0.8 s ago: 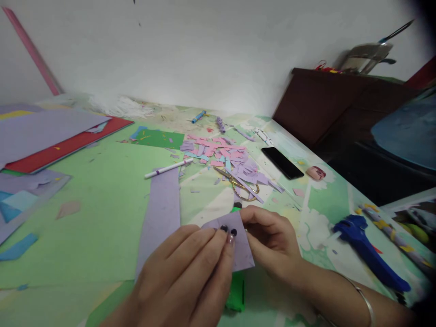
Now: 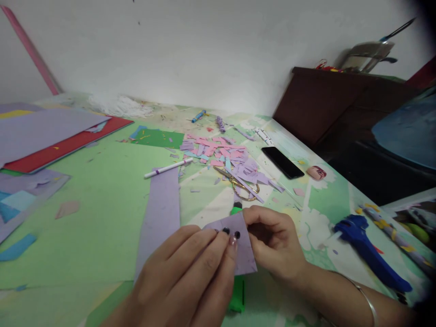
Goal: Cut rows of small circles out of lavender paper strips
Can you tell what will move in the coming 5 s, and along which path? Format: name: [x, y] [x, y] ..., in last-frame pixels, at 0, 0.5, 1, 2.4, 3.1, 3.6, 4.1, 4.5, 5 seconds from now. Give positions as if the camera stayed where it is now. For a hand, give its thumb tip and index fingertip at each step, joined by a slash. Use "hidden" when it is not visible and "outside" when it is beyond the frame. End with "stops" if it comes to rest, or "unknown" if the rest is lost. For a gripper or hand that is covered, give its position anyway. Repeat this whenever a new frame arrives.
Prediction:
lavender paper strip with drawn circles: [235, 243] [190, 238] [192, 239] [188, 239] [177, 259] [149, 286] [139, 296] [138, 297] [141, 294]
gold-handled scissors: [236, 181] [236, 182] [244, 187] [244, 188] [254, 189] [250, 212] [248, 222] stops
left hand: [222, 271]/[235, 259] [201, 206]/[201, 202] [209, 209]/[209, 198] [207, 209]/[203, 199] [208, 213]/[208, 210] [194, 240]/[200, 243] [192, 247]/[208, 245] [192, 250]/[202, 254] [192, 245]/[204, 241]
right hand: [241, 240]/[244, 243] [251, 193]/[247, 191] [253, 199]/[250, 192] [258, 187]/[255, 185] [248, 198]/[247, 185] [250, 216]/[245, 205] [249, 218]/[238, 213] stops

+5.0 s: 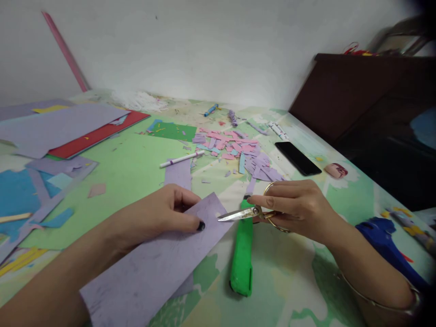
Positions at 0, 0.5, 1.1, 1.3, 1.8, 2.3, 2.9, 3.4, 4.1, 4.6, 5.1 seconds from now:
lavender paper strip with drawn circles: [158, 265] [161, 260] [163, 259] [162, 259] [185, 235] [197, 169] [206, 163] [183, 153] [189, 164] [190, 171] [190, 172]
gold-handled scissors: [257, 213] [258, 210] [256, 208] [257, 207] [261, 197] [265, 207] [253, 212] [258, 217] [258, 220] [257, 219] [261, 215]
left hand: [203, 228]/[214, 227] [203, 219]/[213, 215] [204, 217]/[216, 210] [204, 215]/[215, 208] [209, 204]/[214, 203] [184, 197]/[210, 180] [205, 179]/[193, 153] [202, 175]/[195, 166] [207, 180]/[204, 168] [208, 183]/[206, 172] [209, 186]/[204, 176]
right hand: [260, 210]/[250, 205] [257, 212]/[250, 202] [255, 213]/[249, 199] [255, 212]/[250, 199] [250, 211]/[255, 196] [246, 216]/[255, 210] [251, 217]/[256, 218] [243, 221]/[255, 228] [238, 229]/[253, 234] [237, 229]/[249, 232] [236, 226]/[254, 230]

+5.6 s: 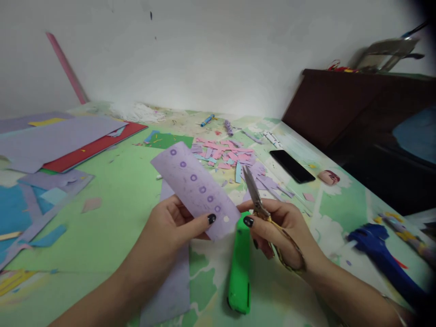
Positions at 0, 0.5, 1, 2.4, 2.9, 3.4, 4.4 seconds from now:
lavender paper strip with drawn circles: [196, 190] [209, 195] [205, 197] [201, 198] [200, 200] [206, 197] [209, 198]
gold-handled scissors: [262, 214] [261, 217] [257, 222] [256, 222] stops
left hand: [218, 216]/[215, 199] [216, 208]/[228, 209] [233, 248]/[237, 232] unknown
right hand: [243, 217]/[237, 215] [241, 219]/[243, 226] [234, 229]/[242, 232] [233, 230]/[241, 235] [234, 227]/[240, 235] stops

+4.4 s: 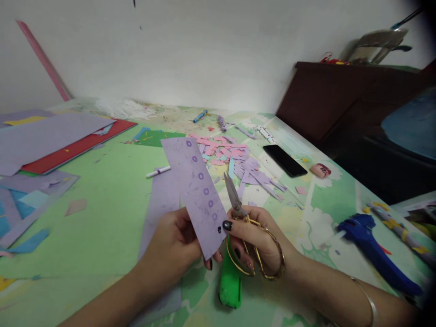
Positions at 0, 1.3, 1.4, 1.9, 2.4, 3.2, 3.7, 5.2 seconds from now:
lavender paper strip with drawn circles: [197, 195] [150, 184] [149, 184] [153, 183] [154, 184] [154, 182] [160, 187] [147, 202]
gold-handled scissors: [243, 219] [249, 216] [241, 221] [243, 217] [244, 215] [244, 214] [245, 214] [257, 185]
left hand: [222, 240]/[227, 247] [190, 195]/[191, 214] [188, 196]/[191, 214] [189, 197]/[190, 214] [189, 199]/[188, 211] [189, 197]/[189, 213] [191, 197]/[184, 205] [191, 204]/[196, 202]
right hand: [222, 222]/[229, 231] [240, 222]/[239, 220] [241, 223]/[237, 220] [244, 212]/[238, 210] [245, 211]/[236, 207] [242, 211]/[239, 209] [245, 210]/[239, 209] [257, 193]/[255, 185]

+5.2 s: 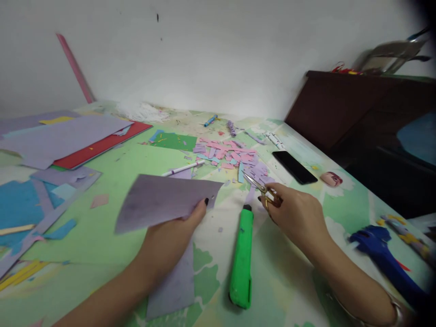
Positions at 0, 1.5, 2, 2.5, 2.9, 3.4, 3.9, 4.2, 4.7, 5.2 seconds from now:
lavender paper strip with drawn circles: [168, 200] [249, 242] [245, 243] stops
gold-handled scissors: [265, 191] [278, 195] stops
green utility knife: [242, 256] [348, 186] [279, 186] [275, 182] [271, 182] [271, 190] [281, 204] [284, 208] [284, 209] [286, 212]
left hand: [207, 205]/[211, 202] [227, 236]/[227, 233] unknown
right hand: [268, 198]/[266, 190] [284, 178]/[286, 168] [255, 192]/[251, 192] [247, 200]/[251, 189] [240, 202]/[243, 196] [237, 199]/[235, 198] [238, 217]/[229, 211] [237, 220]/[228, 214] stops

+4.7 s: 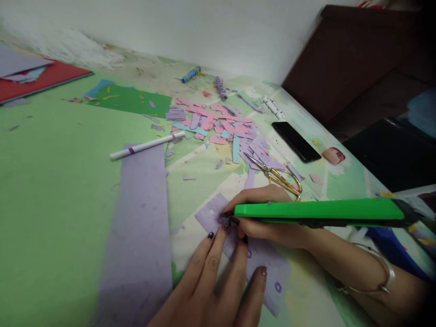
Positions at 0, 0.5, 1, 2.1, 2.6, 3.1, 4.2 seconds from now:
green utility knife: [319, 213] [319, 215] [316, 209] [323, 218] [323, 198] [319, 204] [327, 225]
left hand: [241, 303]/[259, 273] [240, 302]/[260, 272] [239, 301]/[258, 275] [243, 301]/[258, 274] [225, 252]/[225, 243] [221, 242]/[233, 209] [218, 237]/[231, 209]
right hand: [237, 223]/[223, 216] [237, 220]/[223, 217] [238, 222]/[225, 216] [239, 223]/[227, 218] [244, 214]/[233, 208] [242, 222]/[229, 215] [240, 222]/[226, 216]

